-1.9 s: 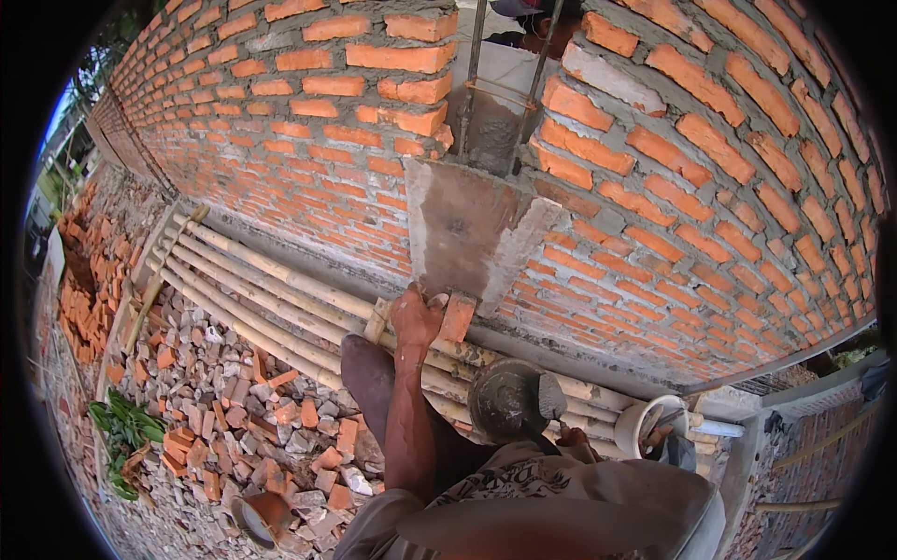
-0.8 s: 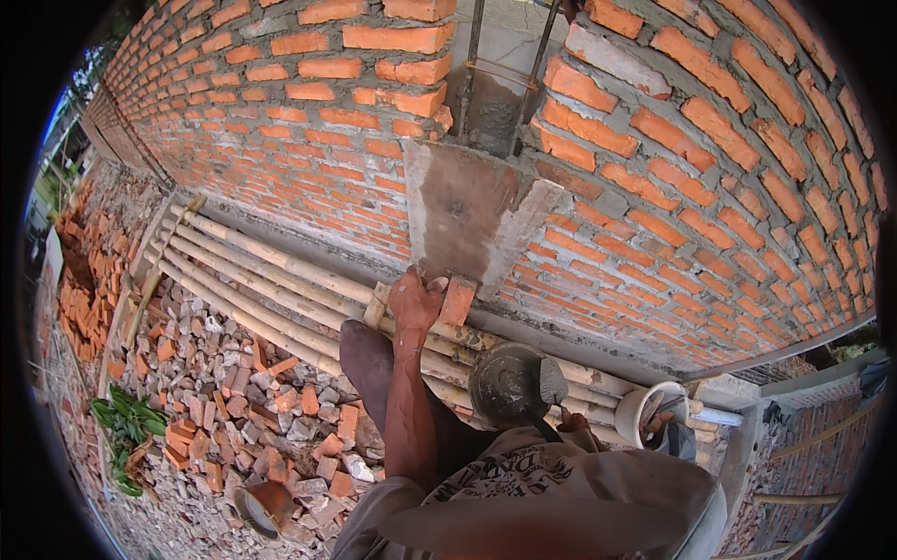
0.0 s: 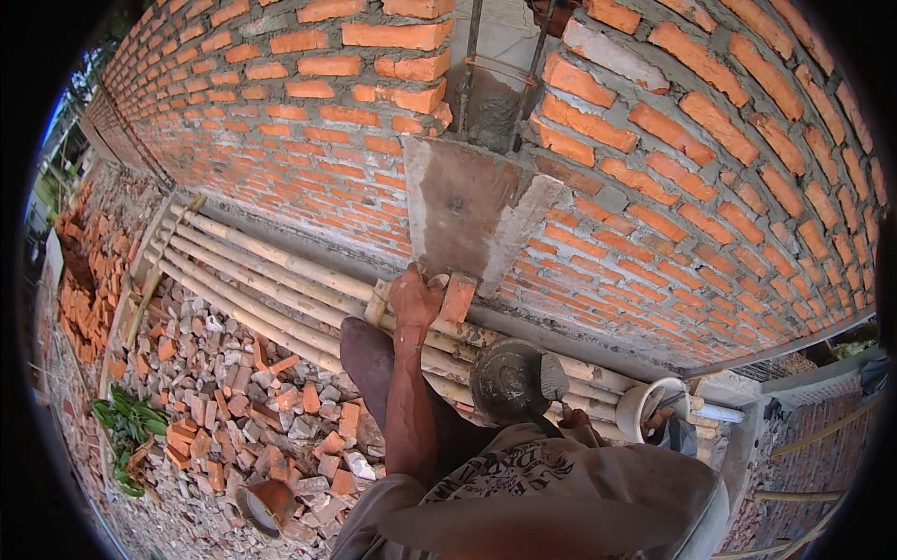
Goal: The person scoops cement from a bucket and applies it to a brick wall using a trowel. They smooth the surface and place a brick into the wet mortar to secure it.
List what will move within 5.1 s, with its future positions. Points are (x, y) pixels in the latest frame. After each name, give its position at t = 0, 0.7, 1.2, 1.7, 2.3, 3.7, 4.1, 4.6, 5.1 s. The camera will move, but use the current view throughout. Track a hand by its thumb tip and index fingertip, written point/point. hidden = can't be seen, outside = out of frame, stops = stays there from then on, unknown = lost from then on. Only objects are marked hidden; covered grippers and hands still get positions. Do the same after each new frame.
left hand: (441, 278)/(421, 271) (441, 279)/(421, 271) (441, 280)/(422, 272) (442, 280)/(422, 272) (441, 280)/(421, 271) (442, 283)/(424, 275) (446, 295)/(429, 285) (443, 304)/(432, 295) (443, 305)/(427, 294)

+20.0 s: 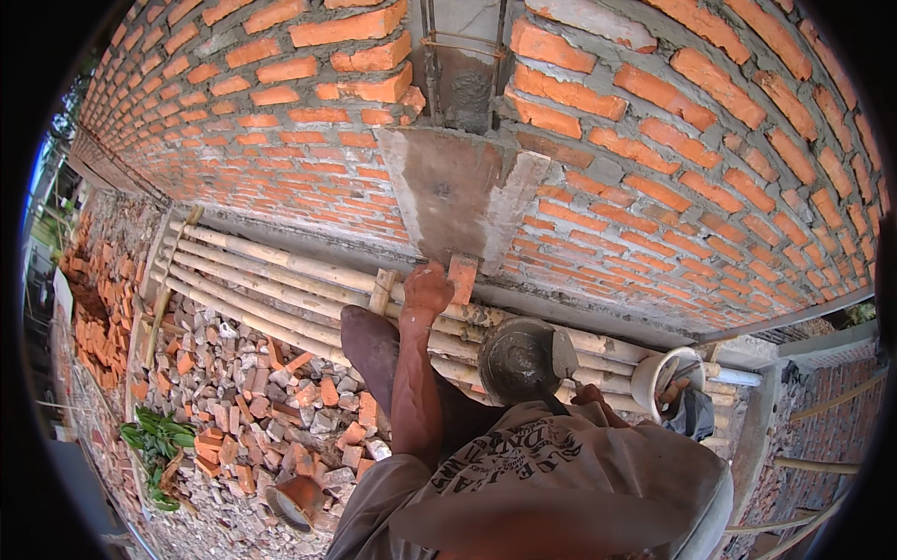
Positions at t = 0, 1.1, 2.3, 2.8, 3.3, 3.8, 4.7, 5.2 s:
cement bucket with wire handle: (520, 361) (520, 361) (519, 361) (511, 351) (481, 287) (421, 183) (430, 152) (435, 190)
wooden-handled trowel: (563, 360) (573, 346) (509, 328) (538, 210) (491, 74) (437, 99) (278, 204) (491, 111)
left hand: (451, 283)/(437, 271) (446, 302)/(425, 287) (389, 316)/(379, 314) (455, 342)/(462, 327) (408, 315)/(435, 270) (360, 260)/(392, 202) (351, 263)/(385, 208) (353, 266)/(382, 205)
right hand: (572, 404)/(583, 393) (590, 382)/(598, 373) (520, 375)/(525, 364) (549, 320)/(548, 300) (506, 153)/(514, 153) (361, 55)/(396, 67) (387, 211)/(373, 157) (549, 109)/(529, 76)

